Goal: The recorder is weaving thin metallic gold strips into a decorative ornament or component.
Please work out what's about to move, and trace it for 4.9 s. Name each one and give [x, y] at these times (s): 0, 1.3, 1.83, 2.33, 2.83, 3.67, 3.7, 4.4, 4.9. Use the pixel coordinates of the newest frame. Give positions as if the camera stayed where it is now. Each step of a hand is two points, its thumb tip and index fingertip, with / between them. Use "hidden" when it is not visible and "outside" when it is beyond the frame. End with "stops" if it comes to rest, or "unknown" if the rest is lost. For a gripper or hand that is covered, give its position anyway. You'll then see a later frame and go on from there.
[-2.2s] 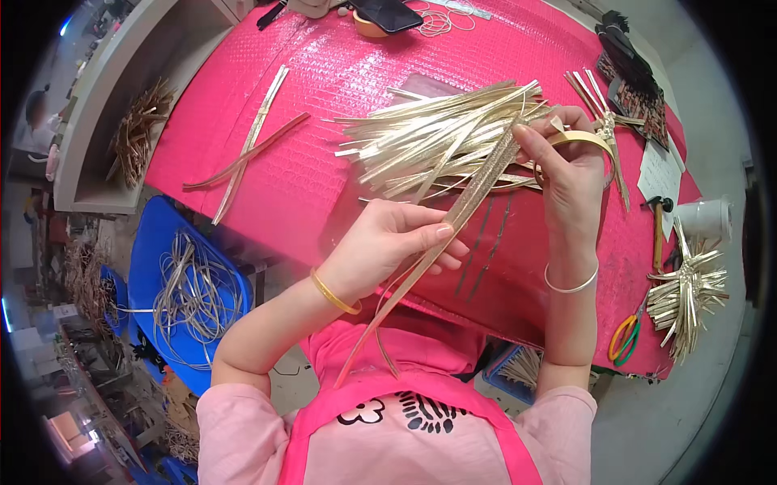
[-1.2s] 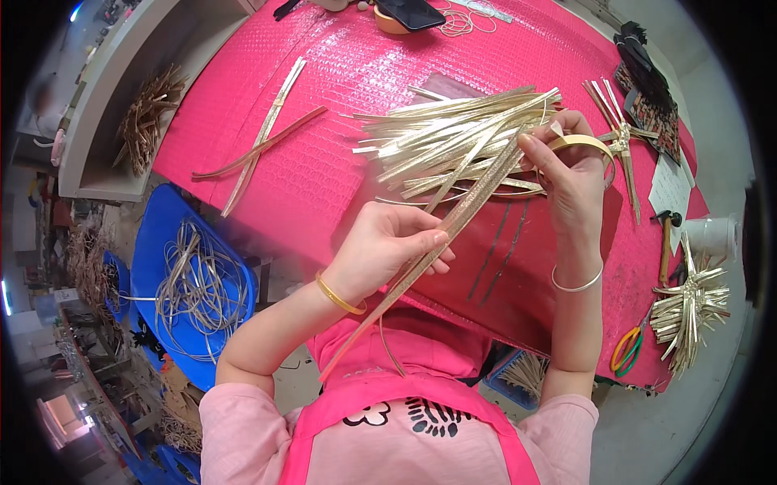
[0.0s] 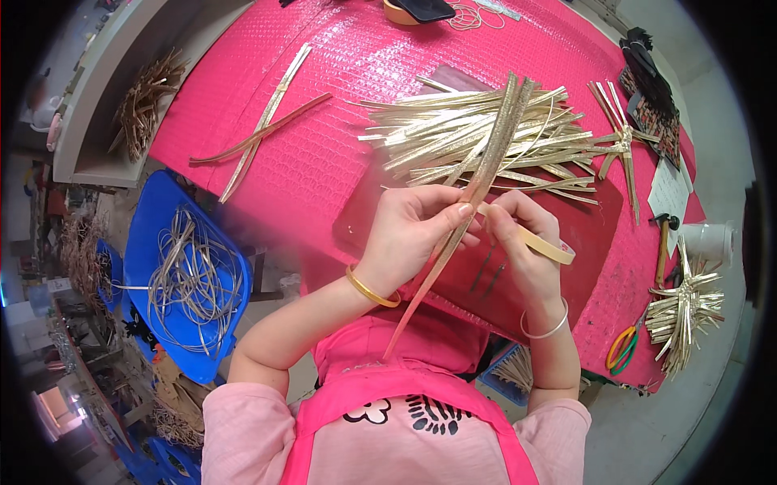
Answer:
roll of yellowish tape: [537, 240] [531, 248] [534, 228] [510, 215] [608, 155] [620, 158] [622, 158] [637, 197] [634, 192]
small bundle of gold strips: [471, 204] [464, 205] [466, 202] [440, 202] [371, 161] [267, 109] stops
small bundle of gold strips: hidden hidden hidden hidden hidden [544, 166] [544, 172] [521, 205] [513, 229]
left hand: [469, 202]/[480, 198] [450, 192]/[462, 181] [456, 204]/[459, 191] [437, 200]/[440, 195] [368, 64]/[366, 34] [572, 140]/[573, 140] [573, 148]/[575, 149] [540, 186]/[540, 186] [512, 237]/[515, 245]
right hand: [491, 209]/[489, 227] [481, 211]/[493, 202] [469, 202]/[480, 195] [454, 204]/[455, 201] [569, 118]/[581, 124] [600, 125]/[613, 127] [596, 123]/[611, 126] [584, 147]/[616, 134] [590, 154]/[611, 139]

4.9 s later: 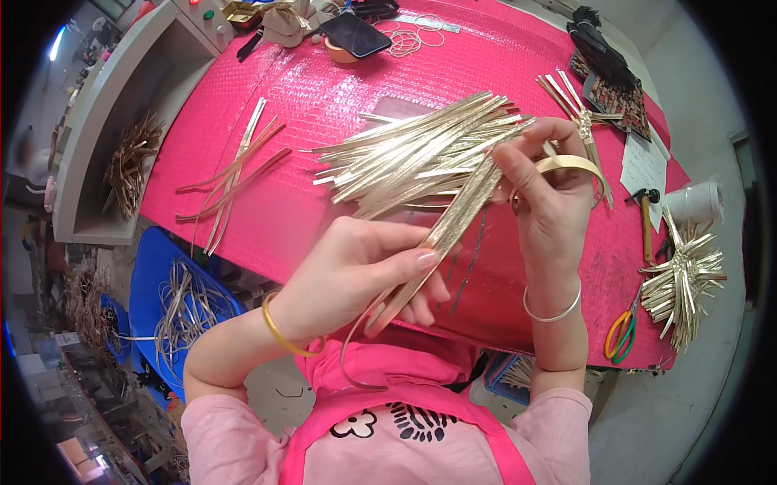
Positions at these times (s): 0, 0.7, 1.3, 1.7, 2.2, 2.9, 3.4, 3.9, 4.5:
roll of yellowish tape: [563, 179] [522, 176] [499, 248] [489, 255] [526, 268] [483, 257] [464, 254] [471, 259] [471, 251]
small bundle of gold strips: [435, 246] [416, 263] [416, 238] [440, 245] [405, 225] [416, 234] [426, 240] [423, 242] [412, 227]
left hand: [433, 254]/[449, 259] [406, 269]/[420, 265] [407, 236]/[423, 235] [432, 249]/[450, 248] [397, 221]/[413, 221] [403, 240]/[421, 228] [392, 236]/[422, 215] [393, 230]/[412, 218] [396, 233]/[405, 220]
right hand: [502, 155]/[528, 132] [458, 153]/[475, 139] [526, 219]/[488, 152] [462, 259]/[485, 168] [472, 236]/[476, 242] [411, 235]/[430, 237] [413, 240]/[416, 230] [421, 241]/[424, 230] [412, 230]/[418, 226]

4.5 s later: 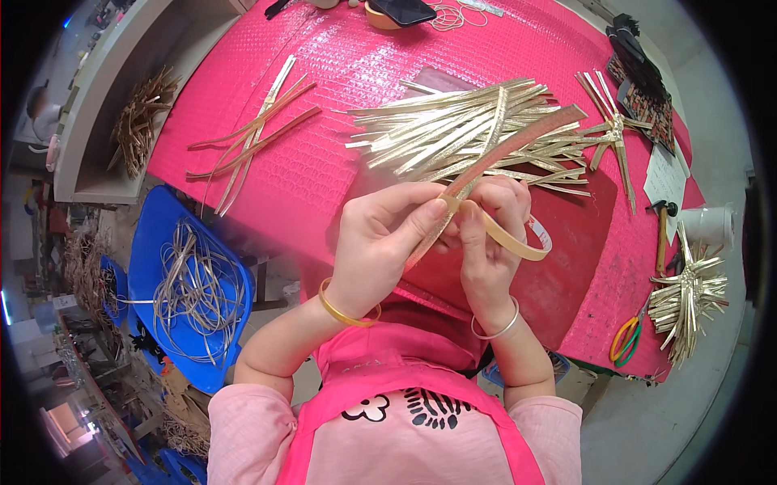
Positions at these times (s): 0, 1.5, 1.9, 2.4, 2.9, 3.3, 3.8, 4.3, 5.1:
roll of yellowish tape: [518, 235] [560, 281] [581, 292] [626, 202] [579, 234] [590, 206] [564, 279] [545, 248] [523, 266]
small bundle of gold strips: [449, 204] [247, 101] stops
small bundle of gold strips: hidden hidden hidden [489, 211] [459, 256] [466, 251] [461, 234] [459, 228] [444, 221]
left hand: [445, 206]/[453, 194] [498, 252]/[485, 248] [511, 102]/[499, 93] [541, 201]/[536, 197] [473, 262]/[482, 253] [460, 263]/[470, 257] [455, 237]/[462, 241] [452, 226]/[464, 227] [425, 216]/[446, 206]
right hand: [460, 205]/[467, 202] [497, 260]/[509, 256] [548, 261]/[546, 270] [598, 172]/[608, 174] [522, 211]/[542, 197] [531, 179]/[553, 170] [539, 230]/[526, 226] [486, 235]/[495, 217] [467, 226]/[489, 204]

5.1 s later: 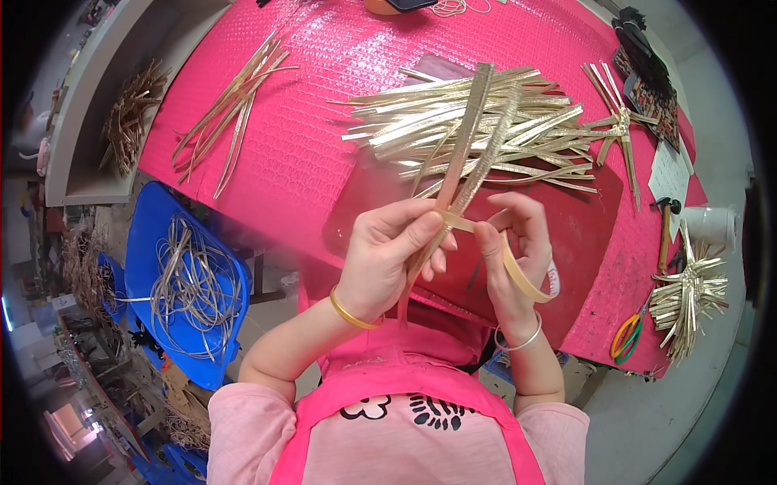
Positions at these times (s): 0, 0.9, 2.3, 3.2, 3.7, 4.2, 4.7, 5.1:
roll of yellowish tape: [531, 269] [510, 261] [648, 150] [605, 227] [592, 240] [617, 206] [555, 258] [558, 269]
small bundle of gold strips: [447, 216] [458, 215] [248, 115] stops
small bundle of gold strips: hidden hidden [575, 112] [478, 241] [473, 246] [484, 241] [478, 231] [486, 229]
left hand: [429, 216]/[451, 205] [451, 215]/[461, 205] [606, 105]/[601, 106] [501, 236]/[500, 228] [498, 225]/[504, 226] [469, 252]/[478, 245] [472, 233]/[483, 234] [481, 232]/[490, 230]
right hand: [473, 226]/[496, 203] [458, 224]/[471, 211] [619, 104]/[631, 107] [532, 211]/[556, 180] [528, 201]/[558, 182] [568, 156]/[591, 150] [576, 238]/[537, 168] [500, 242]/[520, 213]

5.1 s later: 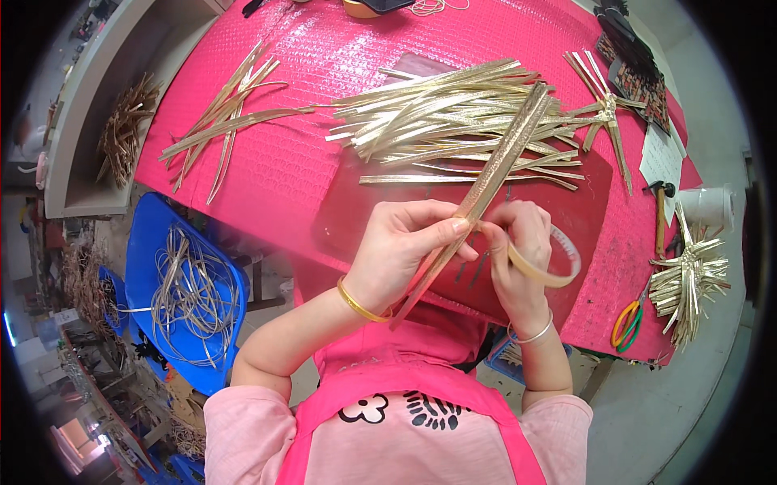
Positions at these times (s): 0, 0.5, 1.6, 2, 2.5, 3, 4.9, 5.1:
roll of yellowish tape: [544, 255] [527, 235] [508, 238] [508, 231] [512, 225] [592, 231] [559, 192] [560, 174]
small bundle of gold strips: [467, 218] [455, 204] [447, 204] [452, 207] [440, 201] [250, 82] [255, 106] [255, 106]
left hand: [462, 221]/[473, 219] [450, 209]/[461, 205] [429, 207]/[437, 195] [431, 203]/[448, 193] [429, 204]/[443, 199] [274, 89]/[266, 64] [443, 268]/[454, 258] [441, 273]/[451, 267]
right hand: [483, 231]/[501, 201] [466, 201]/[469, 210] [450, 206]/[457, 200] [453, 209]/[460, 199] [443, 208]/[455, 198] [542, 205]/[541, 208] [491, 186]/[514, 175] [498, 165]/[519, 155]

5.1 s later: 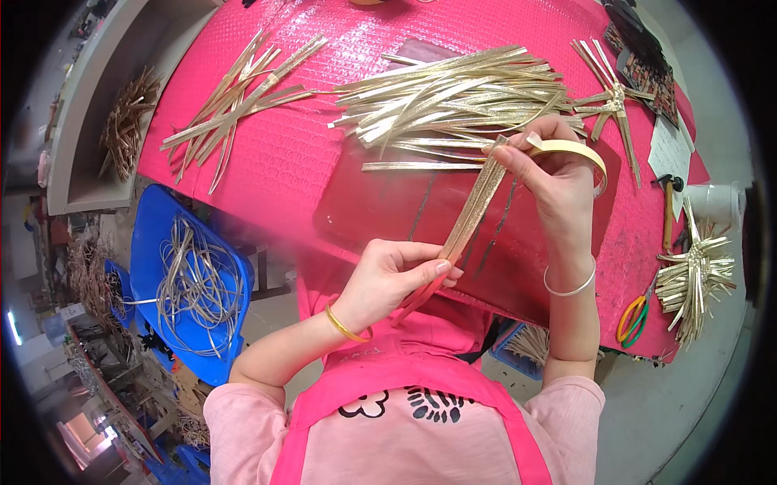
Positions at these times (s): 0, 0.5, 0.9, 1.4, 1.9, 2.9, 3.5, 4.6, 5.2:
roll of yellowish tape: [567, 162] [540, 237] [516, 245] [558, 250] [528, 254] [515, 226] [495, 227] [494, 216] [496, 223]
small bundle of gold strips: [459, 240] [445, 215] [464, 219] [439, 198] [469, 219] [441, 210] [444, 213] [434, 195] [417, 192]
left hand: [443, 263]/[455, 257] [438, 227]/[449, 228] [459, 225]/[471, 224] [437, 204]/[448, 202] [459, 227]/[471, 223] [431, 217]/[444, 202] [422, 199]/[448, 195] [423, 204]/[431, 195] [402, 200]/[413, 195]
right hand: [502, 152]/[524, 142] [554, 216]/[515, 145] [468, 244]/[520, 155] [514, 220]/[511, 217] [497, 230]/[479, 211] [438, 213]/[455, 218] [451, 206]/[448, 201] [437, 202]/[449, 187] [421, 202]/[425, 200]

